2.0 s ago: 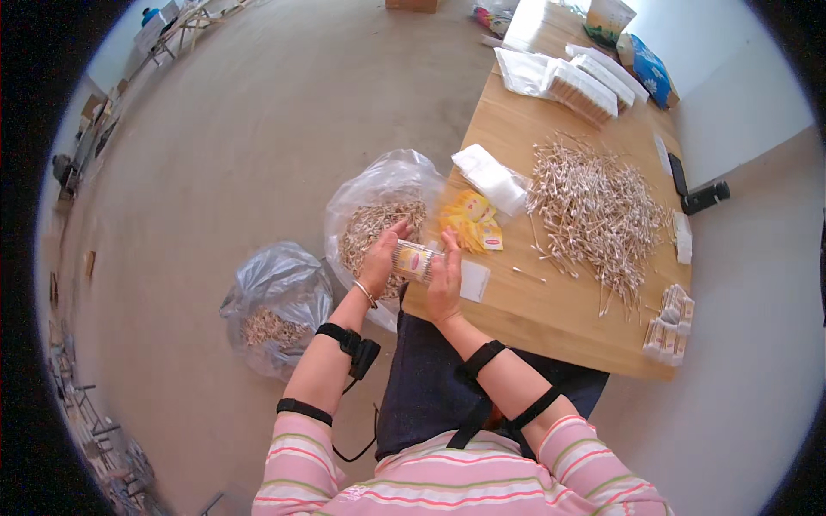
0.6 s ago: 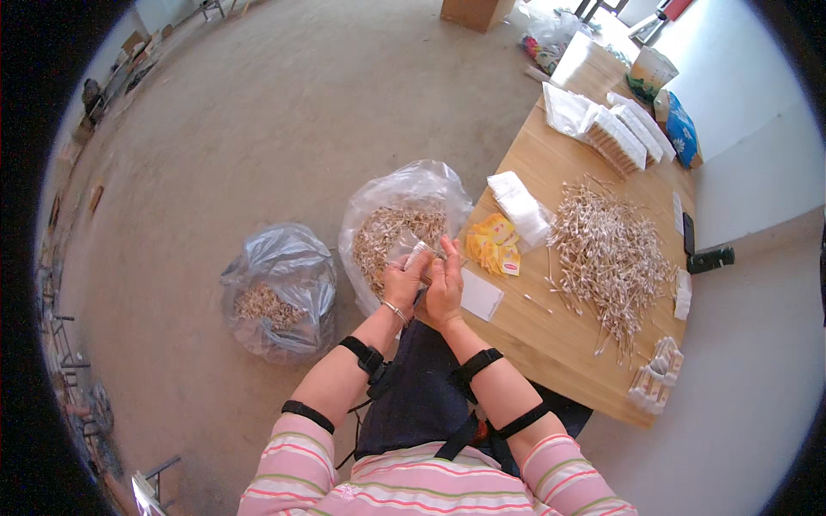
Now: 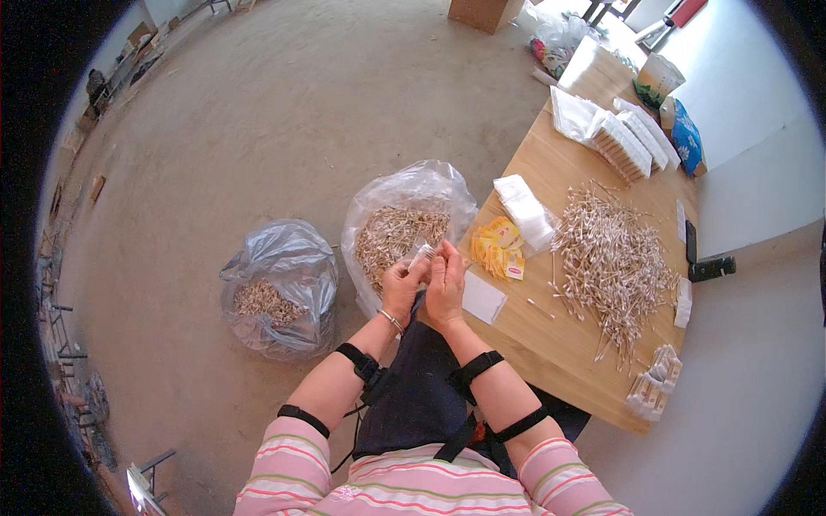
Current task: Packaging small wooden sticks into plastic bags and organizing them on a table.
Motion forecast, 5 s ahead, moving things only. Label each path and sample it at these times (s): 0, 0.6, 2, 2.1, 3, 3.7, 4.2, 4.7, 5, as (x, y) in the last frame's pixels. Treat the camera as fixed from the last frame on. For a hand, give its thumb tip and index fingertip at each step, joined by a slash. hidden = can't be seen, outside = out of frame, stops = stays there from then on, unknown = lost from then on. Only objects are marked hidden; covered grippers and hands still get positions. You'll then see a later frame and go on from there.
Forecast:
filled pack of cotton swabs: (422, 259) (425, 260) (402, 246) (411, 256) hidden (547, 366) (545, 363) (545, 361) (547, 347)
left hand: (426, 262)/(427, 260) (429, 268)/(428, 265) (402, 234)/(398, 242) (418, 249)/(414, 253) (540, 397)/(555, 378) (555, 386)/(559, 381) (550, 379)/(551, 375) (544, 380)/(548, 370) (545, 366)/(550, 356)
right hand: (439, 259)/(444, 243) (439, 259)/(447, 241) (434, 239)/(458, 226) (445, 243)/(453, 229) (546, 362)/(545, 348) (556, 377)/(561, 366) (556, 374)/(565, 374) (556, 373)/(565, 353) (558, 356)/(557, 354)

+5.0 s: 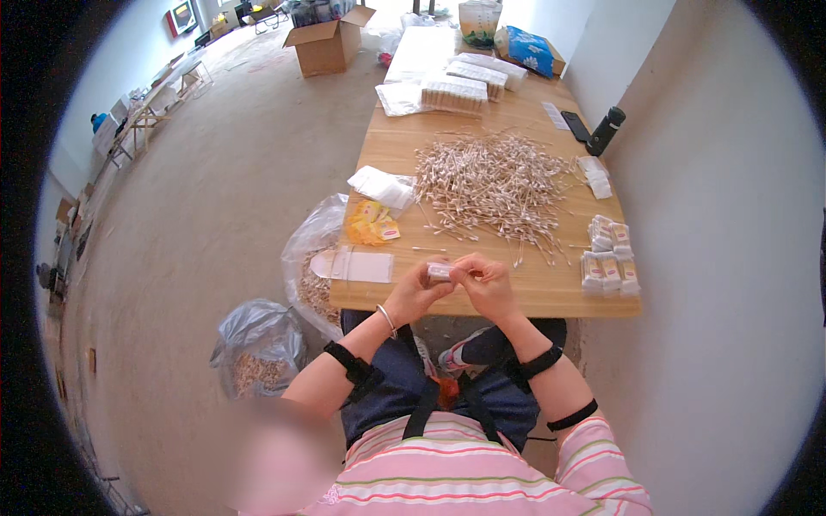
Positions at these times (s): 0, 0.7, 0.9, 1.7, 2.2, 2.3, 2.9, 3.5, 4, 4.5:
filled pack of cotton swabs: (440, 273) (450, 291) (451, 291) (452, 293) (450, 291) (450, 292) (449, 293) (447, 290) (444, 287) (446, 283)
left hand: (454, 292)/(456, 282) (445, 287)/(447, 290) (449, 289)/(450, 289) (440, 295)/(443, 292) (442, 293)/(443, 284) (441, 293)/(444, 286) (437, 298)/(449, 286) (443, 286)/(442, 281) stops
right hand: (451, 274)/(451, 273) (454, 288)/(456, 291) (457, 289)/(458, 291) (465, 298)/(462, 289) (462, 295)/(457, 286) (463, 297)/(457, 288) (462, 298)/(456, 286) (452, 286)/(454, 281) (450, 282)/(452, 280) (456, 280)/(462, 280)

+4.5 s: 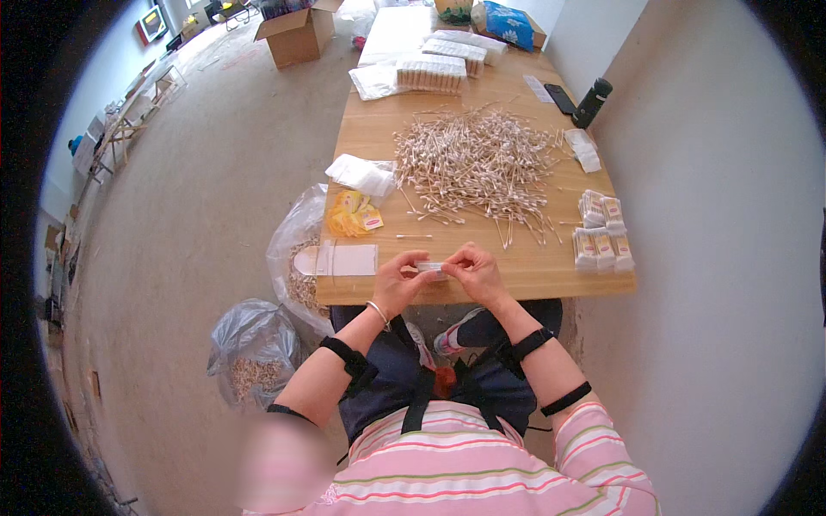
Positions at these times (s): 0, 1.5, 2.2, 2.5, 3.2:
filled pack of cotton swabs: (432, 271) (448, 279) (457, 296) (512, 243) (586, 241)
left hand: (427, 268)/(426, 264) (423, 277)/(426, 243) (455, 310)/(464, 291) (425, 288)/(426, 251) (405, 283)/(406, 264)
right hand: (442, 267)/(449, 266) (450, 253)/(450, 262) (447, 276)/(448, 281) (520, 247)/(518, 251) (583, 253)/(574, 257)

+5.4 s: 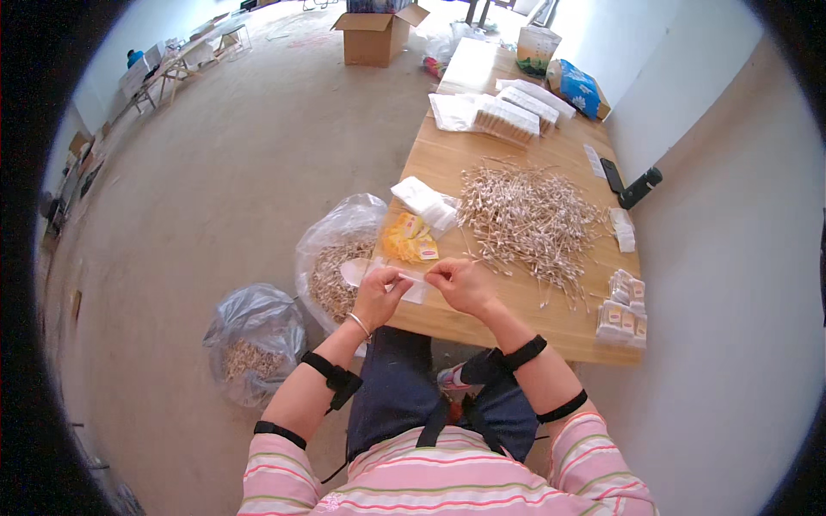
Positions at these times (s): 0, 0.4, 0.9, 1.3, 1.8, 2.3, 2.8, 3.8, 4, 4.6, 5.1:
small empty clear plastic bag: (412, 277) (381, 273) (363, 272) (350, 273) (330, 262) (320, 256) (333, 266) (343, 270) (339, 272) (349, 269) (349, 269)
small bunch of cotton swabs: hidden hidden hidden hidden hidden hidden hidden hidden hidden (465, 287) (485, 294)
left hand: (409, 285)/(404, 282) (378, 280)/(362, 273) (365, 277)/(364, 282) (354, 278)/(351, 280) (348, 285)/(342, 290) (332, 268)/(336, 276) (355, 279)/(358, 288) (356, 286)/(348, 290) (333, 284)/(310, 280) (445, 307)/(451, 274) (467, 299)/(470, 280)
right hand: (428, 276)/(429, 277) (398, 276)/(402, 277) (375, 271)/(380, 273) (366, 273)/(372, 271) (354, 284)/(360, 284) (349, 259)/(352, 259) (365, 259)/(365, 258) (370, 261)/(370, 259) (382, 265)/(379, 257) (471, 304)/(476, 285) (512, 293)/(519, 278)

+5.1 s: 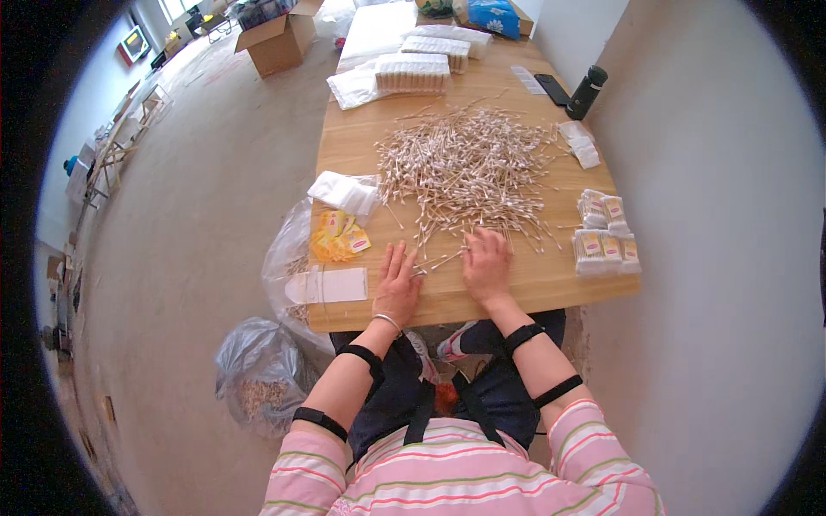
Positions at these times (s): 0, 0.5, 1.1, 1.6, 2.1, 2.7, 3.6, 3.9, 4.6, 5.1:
small bunch of cotton swabs: (436, 264) (422, 271) (434, 269) (429, 267) (416, 270) (427, 266) stops
right hand: (466, 254)/(468, 235) (431, 249)/(427, 242) (451, 274)/(449, 256) (454, 254)/(449, 248) (432, 268)/(420, 257) (441, 255)/(435, 247) (465, 260)/(465, 246) (465, 247)/(459, 235) (433, 244)/(434, 241) (445, 251)/(442, 238)

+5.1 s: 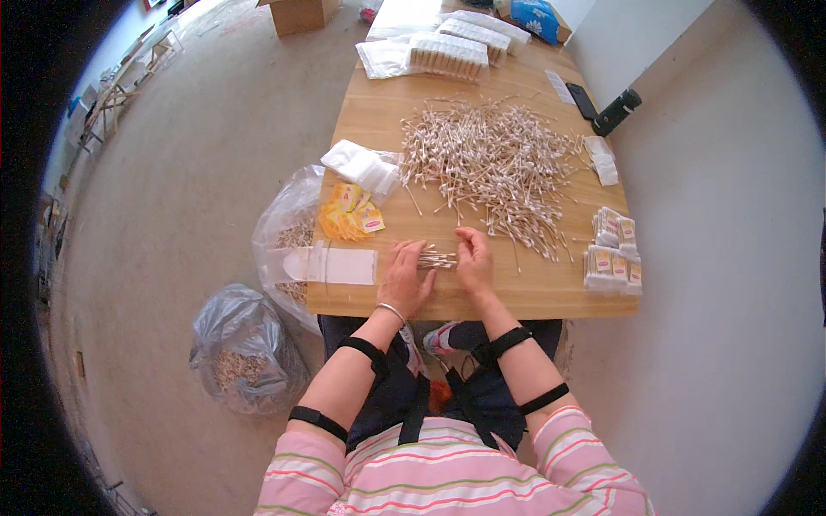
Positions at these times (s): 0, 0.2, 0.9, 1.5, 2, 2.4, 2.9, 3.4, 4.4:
small bunch of cotton swabs: (436, 259) (429, 262) (413, 259) (415, 259) (426, 263) (425, 265) (418, 262) (420, 258) hidden
left hand: (429, 270)/(422, 238) (427, 273)/(425, 245) (395, 251)/(394, 230) (396, 253)/(393, 231) (396, 252)/(391, 229) (394, 248)/(387, 226) (387, 240)/(389, 223) (385, 234)/(390, 219) unknown
right hand: (458, 245)/(457, 231) (442, 257)/(449, 229) (409, 287)/(428, 241) (420, 269)/(429, 236) (425, 210)/(426, 206) (447, 248)/(441, 243) (424, 253)/(447, 224) (436, 256)/(454, 225) (432, 247)/(428, 228)

